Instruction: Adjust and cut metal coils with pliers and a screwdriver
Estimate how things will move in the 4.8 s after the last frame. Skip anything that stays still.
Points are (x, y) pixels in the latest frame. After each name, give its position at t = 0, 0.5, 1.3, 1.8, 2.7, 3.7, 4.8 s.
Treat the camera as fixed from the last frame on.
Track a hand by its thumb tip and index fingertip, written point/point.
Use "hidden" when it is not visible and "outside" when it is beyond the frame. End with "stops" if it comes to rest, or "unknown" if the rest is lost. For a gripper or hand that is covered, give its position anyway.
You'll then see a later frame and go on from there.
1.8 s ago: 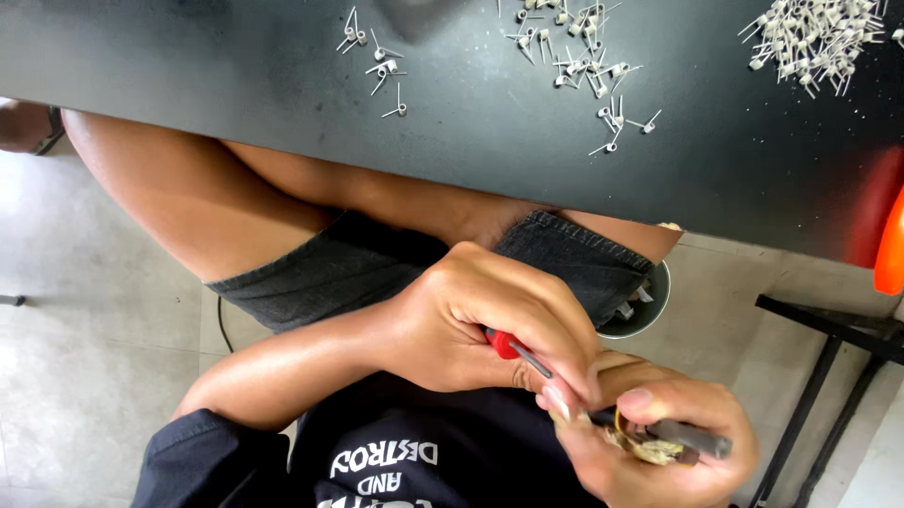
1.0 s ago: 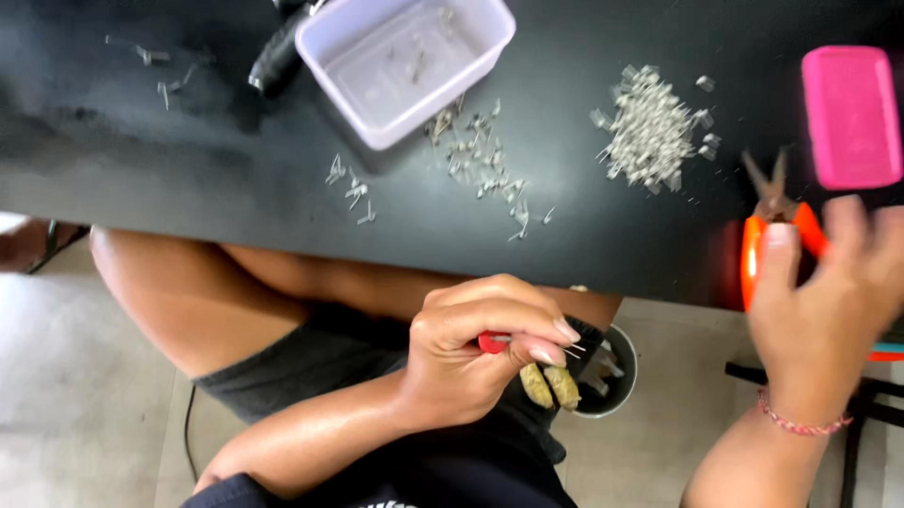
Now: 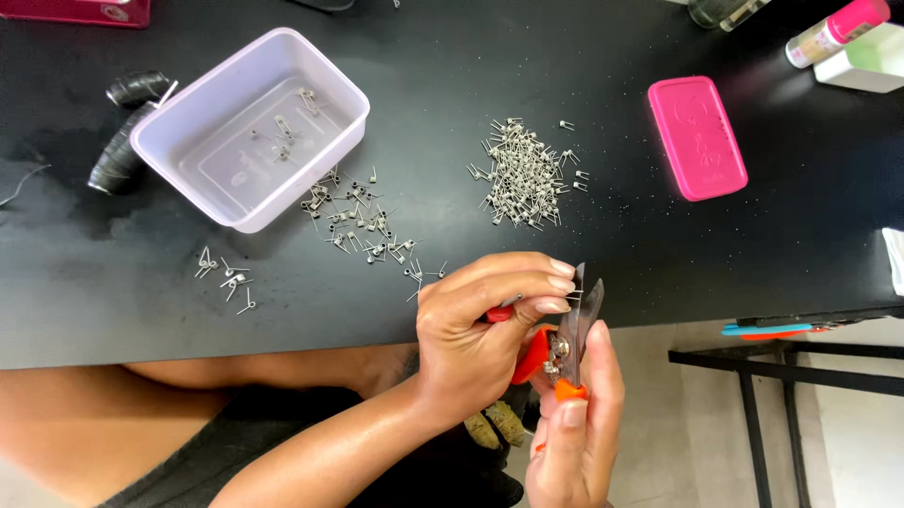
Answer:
red and black screwdriver: (499, 313) (508, 316) (454, 321) (376, 411) hidden (402, 369) (401, 371)
orange-handled snips: (564, 353) (572, 359) (652, 257) (645, 262) stops
small metal coil: (571, 294) (582, 300) (496, 304) (455, 306) (455, 306) hidden (476, 284)
left hand: (557, 289)/(561, 295) (565, 295)/(570, 299) (416, 309)/(439, 318) (401, 398)/(448, 396) (408, 443)/(407, 448) (415, 373)/(424, 370) (414, 372)/(415, 375)
right hand: (573, 407)/(594, 332) (581, 411)/(603, 340) (626, 260)/(666, 212) (481, 339)/(468, 327) (459, 305)/(456, 285) (465, 344)/(473, 340) (502, 276)/(474, 265)

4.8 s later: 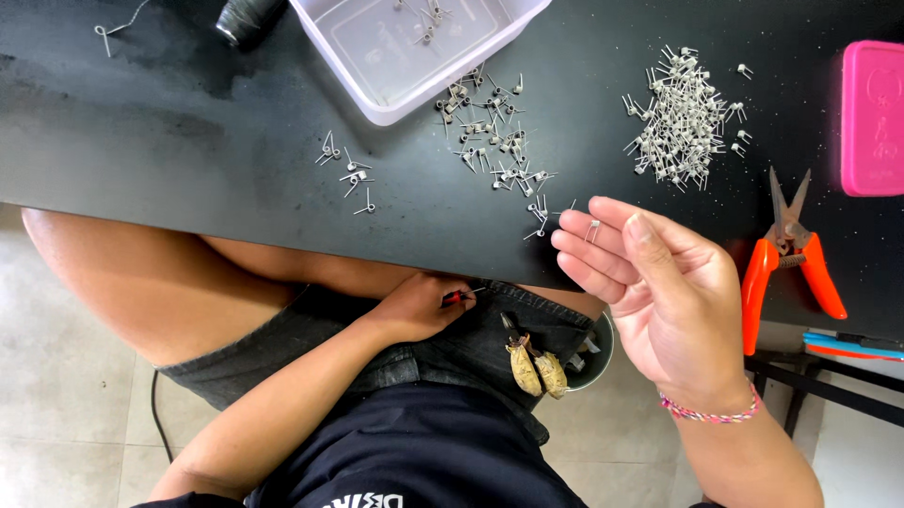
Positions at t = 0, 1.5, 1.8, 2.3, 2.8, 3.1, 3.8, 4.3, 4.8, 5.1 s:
red and black screwdriver: (458, 298) (454, 298) (454, 299) (505, 360) (491, 382) (487, 378) (495, 393) (499, 402) (497, 385) (501, 354)
small metal coil: (569, 210) (569, 210) (569, 210) (566, 339) (571, 362) (573, 366) (549, 398) (579, 399) (551, 390) (539, 353)
left hand: (471, 302)/(470, 305) (466, 304)/(472, 303) (468, 304)/(470, 303) (502, 365)/(512, 350) (528, 395)/(521, 374) (535, 397)/(533, 352) (518, 369)/(537, 381) (518, 410)/(524, 398) (529, 393)/(530, 375) (528, 347)/(536, 353)
right hand: (635, 227)/(595, 207) (667, 122)/(665, 122) (567, 213)/(583, 208) (574, 346)/(556, 334) (581, 371)/(575, 360) (570, 379)/(587, 370) (556, 392)/(545, 385) (589, 405)/(579, 393) (562, 393)/(558, 382) (532, 357)/(539, 356)

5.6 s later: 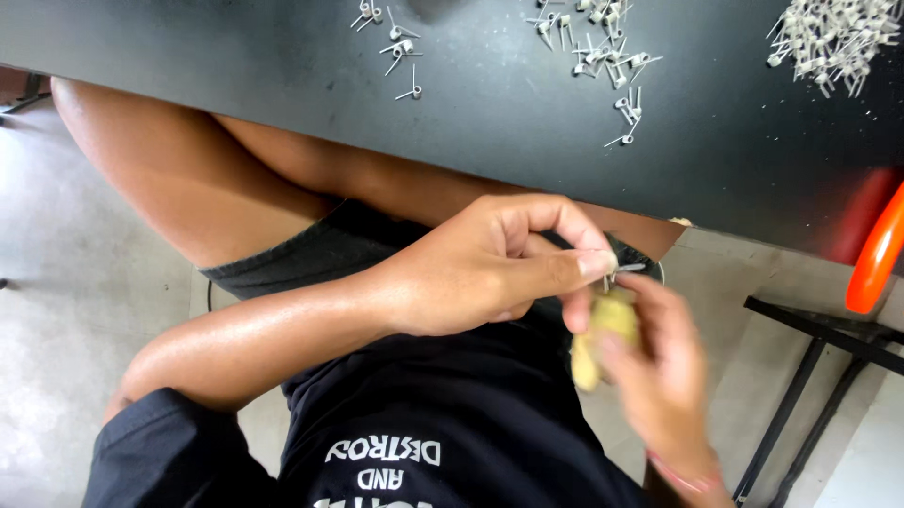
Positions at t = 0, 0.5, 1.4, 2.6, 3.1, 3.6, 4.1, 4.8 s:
red and black screwdriver: (572, 271) (554, 249) (537, 240) (533, 229) (539, 242) (504, 239) (515, 252) (529, 247)
pliers with yellowish taped handles: (605, 332) (637, 334) (604, 324) (602, 324) (601, 318) (586, 332) (592, 330) (596, 324)
small metal coil: (609, 275) (598, 247) (576, 232) (577, 225) (585, 240) (544, 229) (547, 246) (578, 244)
left hand: (604, 256)/(598, 278) (585, 243)/(591, 245) (562, 230)/(569, 237) (556, 223)/(563, 221) (561, 234)/(566, 240) (510, 230)/(547, 243) (537, 243)/(540, 265) (536, 237)/(565, 246)
right hand: (601, 334)/(622, 282) (662, 336)/(683, 325) (643, 308)/(623, 291) (614, 330)/(639, 323) (616, 336)/(645, 328) (594, 340)/(628, 340) (626, 340)/(649, 320) (625, 340)/(648, 329)

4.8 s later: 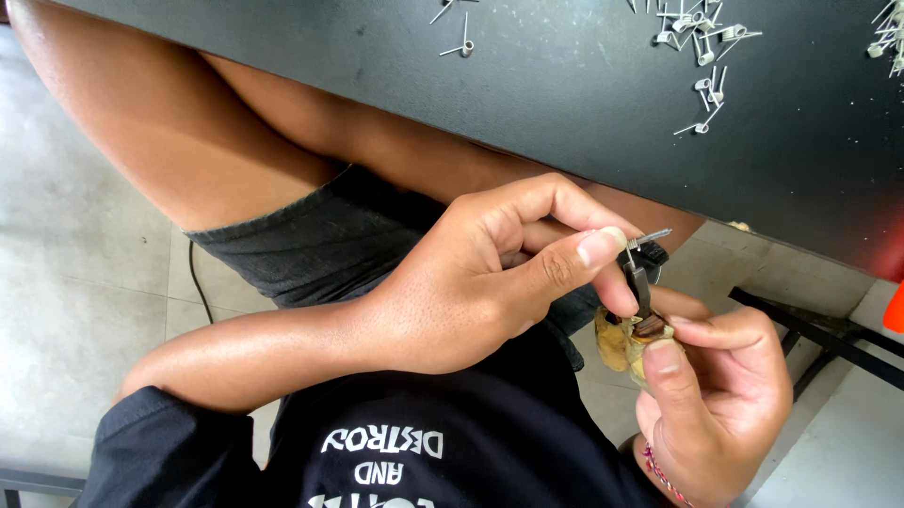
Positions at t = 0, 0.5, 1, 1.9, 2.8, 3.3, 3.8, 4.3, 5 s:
red and black screwdriver: (590, 253) (596, 251) (583, 232) (587, 241) (553, 353) (558, 366) (555, 318) (546, 312) (545, 315)
pliers with yellowish taped handles: (643, 336) (653, 341) (651, 347) (652, 356) (671, 381) (653, 395) (645, 377) (646, 386) (642, 379)
small metal coil: (631, 247) (641, 249) (643, 229) (644, 245) (617, 363) (631, 321) (628, 284) stops
left hand: (608, 244)/(628, 253) (617, 244)/(632, 254) (632, 226)/(645, 204) (626, 257)/(651, 219) (605, 380)/(618, 325) (576, 381)/(653, 317) (625, 347)/(652, 257) (570, 305)/(639, 264) (558, 312)/(635, 280)
right hand: (661, 350)/(686, 340) (649, 349)/(689, 350) (645, 351)/(681, 362) (644, 362)/(686, 369) (702, 406)/(720, 384) (680, 415)/(690, 382) (659, 398)/(680, 384) (634, 398)/(683, 394) (632, 386)/(681, 390)

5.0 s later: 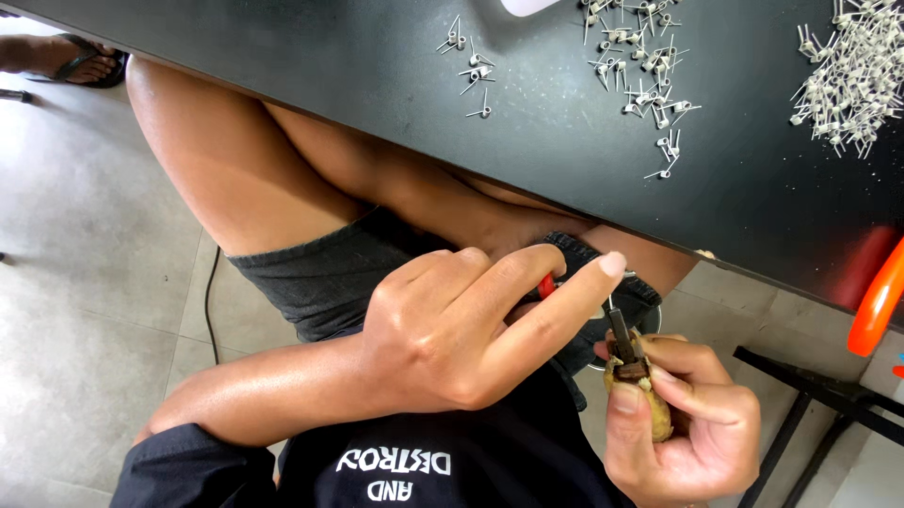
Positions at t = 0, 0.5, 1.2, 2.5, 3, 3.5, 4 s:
red and black screwdriver: (545, 286) (543, 276) (567, 301) (571, 288) (560, 281) (575, 282) (569, 284)
pliers with yellowish taped handles: (631, 378) (629, 372) (645, 371) (643, 352) (626, 352) (639, 357) (638, 363)
small metal coil: (610, 286) (596, 273) (624, 307) (621, 282) (600, 278) (619, 284) (612, 286)
left hand: (554, 281)/(610, 260) (577, 262)/(595, 253) (611, 332)/(620, 285) (599, 286)/(609, 234) (581, 287)/(597, 267) (613, 297)/(612, 268) (599, 277)/(607, 239)
right hand: (623, 384)/(665, 387) (618, 383)/(662, 380) (645, 383)/(682, 380) (638, 362)/(676, 360) (617, 358)/(646, 363) (633, 365)/(668, 366) (629, 369)/(663, 370)

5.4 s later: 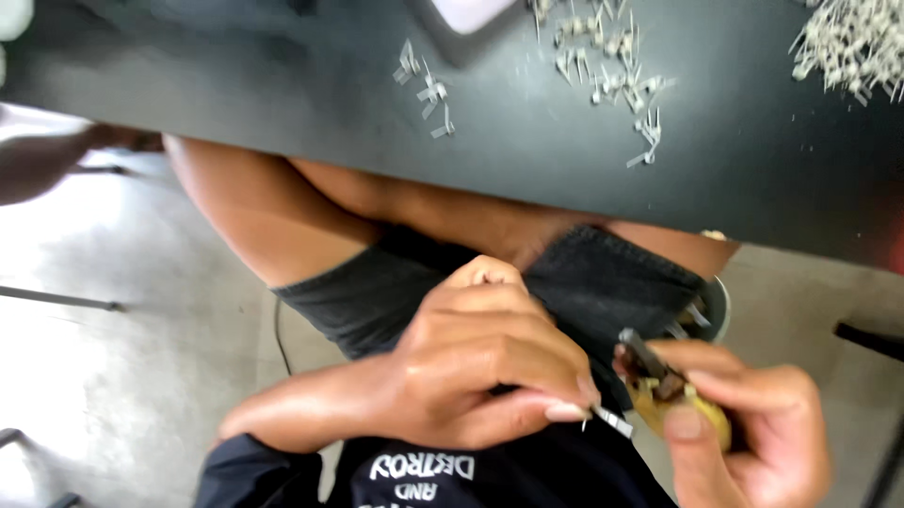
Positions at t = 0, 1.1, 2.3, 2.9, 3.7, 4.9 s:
red and black screwdriver: (551, 391) (535, 365) (521, 303) (517, 277) (538, 291) (542, 347)
pliers with yellowish taped handles: (670, 395) (634, 399) (625, 382) (612, 366) (620, 368) (653, 459)
small metal coil: (589, 413) (554, 376) hidden (589, 295) hidden hidden
left hand: (568, 405)/(583, 394) (529, 363)/(548, 369) (559, 301)/(547, 314) (548, 272)/(542, 289) (565, 285)/(561, 299) (576, 422)/(557, 384)
right hand: (680, 406)/(702, 391) (644, 424)/(648, 400) (643, 407)/(671, 383) (619, 392)/(662, 381) (629, 388)/(675, 383) (618, 448)/(688, 491)

